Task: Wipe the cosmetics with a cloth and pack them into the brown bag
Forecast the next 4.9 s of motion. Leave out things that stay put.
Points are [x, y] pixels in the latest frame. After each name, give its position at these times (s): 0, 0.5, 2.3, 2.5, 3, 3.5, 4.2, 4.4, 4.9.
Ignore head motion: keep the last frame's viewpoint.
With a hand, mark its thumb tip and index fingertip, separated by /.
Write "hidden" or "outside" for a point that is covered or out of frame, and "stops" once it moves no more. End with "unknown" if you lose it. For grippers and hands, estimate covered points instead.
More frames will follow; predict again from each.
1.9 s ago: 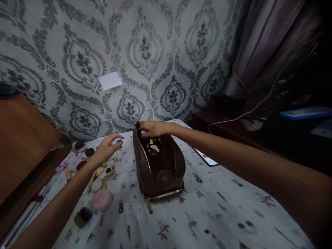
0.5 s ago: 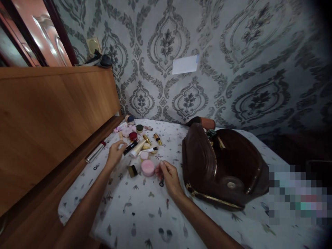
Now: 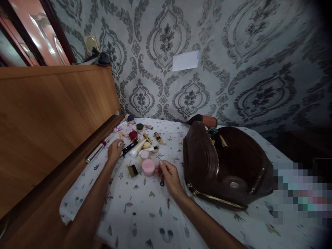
white cloth: [120, 144] hidden [150, 176] [159, 181] [163, 183] [158, 177] [146, 163] [145, 157] [212, 137]
black tube with silver cap: [129, 147] [129, 146] [150, 163] [157, 165] [165, 161] [180, 173] [182, 168] [176, 157] [259, 147]
left hand: [124, 144]/[125, 143] [128, 150]/[127, 147] [139, 145]/[152, 152] [153, 159]/[165, 161] [172, 174]/[169, 163] [168, 182]/[170, 168] [156, 160]/[151, 156] [156, 149]/[150, 147] [234, 130]/[220, 131]
right hand: [159, 160]/[158, 171] [159, 160]/[158, 170] [162, 176]/[157, 184] [169, 175]/[159, 184] [173, 172]/[164, 193] [181, 174]/[173, 175] [204, 170]/[178, 180] [206, 170]/[175, 170] [190, 173]/[167, 176]

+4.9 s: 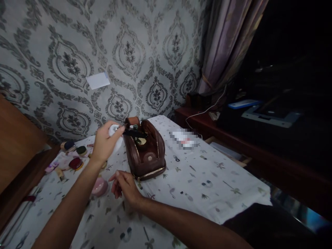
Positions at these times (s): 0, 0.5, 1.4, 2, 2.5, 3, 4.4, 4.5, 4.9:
white cloth: [116, 136] [131, 129] [124, 124] [116, 121] [128, 113] [136, 121] [126, 145] [124, 155] [122, 180]
black tube with silver cap: [134, 132] [140, 127] [136, 125] [132, 118] [135, 110] [146, 91] [150, 101] [150, 106] [150, 121]
left hand: [123, 127]/[120, 130] [138, 123]/[135, 125] [130, 118]/[129, 120] [124, 112]/[120, 115] [136, 98]/[132, 104] [146, 105]/[143, 110] [116, 126]/[128, 129] [116, 135]/[127, 140] [117, 163]/[123, 167]
right hand: [117, 169]/[109, 182] [117, 168]/[109, 181] [116, 169]/[112, 182] [122, 137]/[117, 135] [133, 114]/[135, 112] [141, 89]/[146, 93] [155, 88]/[155, 87] [153, 96]/[152, 91] [149, 114]/[147, 111]

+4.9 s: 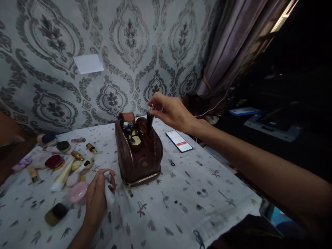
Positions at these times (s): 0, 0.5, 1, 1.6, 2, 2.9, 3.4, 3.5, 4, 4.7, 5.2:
white cloth: [109, 191] [109, 193] [110, 193] [111, 194] [113, 194] [115, 196] [115, 195] [115, 196] [116, 194] [117, 192] [117, 192]
black tube with silver cap: [150, 120] [149, 123] [148, 122] [147, 126] [145, 129] [145, 130] [146, 131] [146, 131] [147, 133] [144, 134] [146, 136]
left hand: [104, 169]/[112, 173] [105, 170]/[111, 173] [106, 171]/[112, 173] [107, 170]/[114, 174] [109, 171]/[117, 174] [112, 174]/[120, 178] [112, 174]/[120, 176] [112, 174]/[120, 177] stops
right hand: [150, 112]/[148, 108] [149, 116]/[147, 116] [147, 116]/[144, 116] [146, 122]/[143, 121] [144, 126]/[142, 125] [146, 127]/[140, 126] [148, 126]/[143, 125] [148, 125]/[142, 125] [146, 125]/[147, 124] [142, 130]/[144, 128] [144, 130]/[146, 128]

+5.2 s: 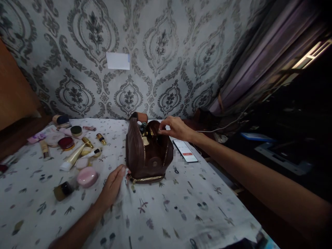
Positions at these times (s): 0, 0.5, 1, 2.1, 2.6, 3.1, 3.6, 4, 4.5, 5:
white cloth: [124, 183] [125, 181] [125, 181] [125, 179] [124, 180] [114, 172] [99, 167] [76, 161] hidden hidden
left hand: [125, 167]/[130, 172] [125, 166]/[130, 172] [125, 167]/[130, 172] [125, 167]/[131, 173] [126, 167]/[129, 175] [112, 160]/[117, 167] [92, 151]/[100, 158] [67, 142]/[75, 141] [42, 151]/[37, 152] [97, 154]/[97, 150]
right hand: [159, 132]/[160, 131] [162, 132]/[164, 131] [157, 132]/[157, 133] [159, 120]/[155, 120] [142, 171]/[137, 173] [104, 188]/[108, 199] [97, 187]/[93, 175] [97, 192]/[90, 188] [97, 193]/[90, 194] [97, 191]/[91, 193]

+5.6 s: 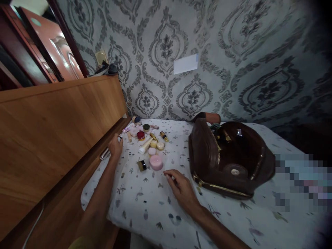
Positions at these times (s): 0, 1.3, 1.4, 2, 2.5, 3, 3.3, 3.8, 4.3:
white cloth: hidden [118, 148] [118, 148] [127, 149] [132, 151] [139, 153] [162, 172] [165, 164] [156, 159]
beige cosmetic tube: [129, 136] [129, 136] [129, 136] [129, 136] [129, 136] [147, 140] [173, 155] [172, 163] [163, 171]
white tube with black cap: [120, 137] [126, 139] [126, 139] [140, 148] stops
left hand: [121, 138]/[121, 136] [126, 144]/[124, 143] [126, 143]/[124, 143] [132, 144]/[130, 146] [131, 141]/[128, 140] [147, 151]/[145, 153] [169, 172]/[168, 172] [171, 163]/[169, 153] [162, 144]/[161, 153]
right hand: [168, 175]/[163, 176] [166, 176]/[162, 176] [166, 176]/[162, 176] [166, 176]/[162, 177] [166, 175]/[163, 176] [167, 174]/[162, 169] [173, 170]/[167, 162] [170, 171]/[168, 172] [164, 177]/[160, 178]

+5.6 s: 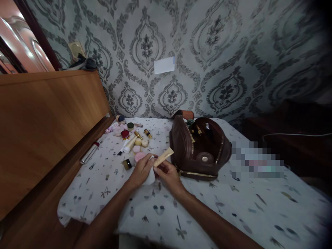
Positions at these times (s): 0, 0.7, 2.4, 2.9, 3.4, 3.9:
white cloth: [150, 174] [140, 167] hidden [201, 135] [199, 124] [142, 138]
beige cosmetic tube: [163, 157] [165, 161] hidden [215, 136] stops
left hand: [154, 157]/[160, 159] [150, 154]/[147, 154] unknown
right hand: [152, 168]/[152, 164] [160, 160]/[155, 156] [159, 165]/[153, 171] [159, 165]/[154, 173] [158, 166]/[152, 172] [156, 165]/[151, 170]

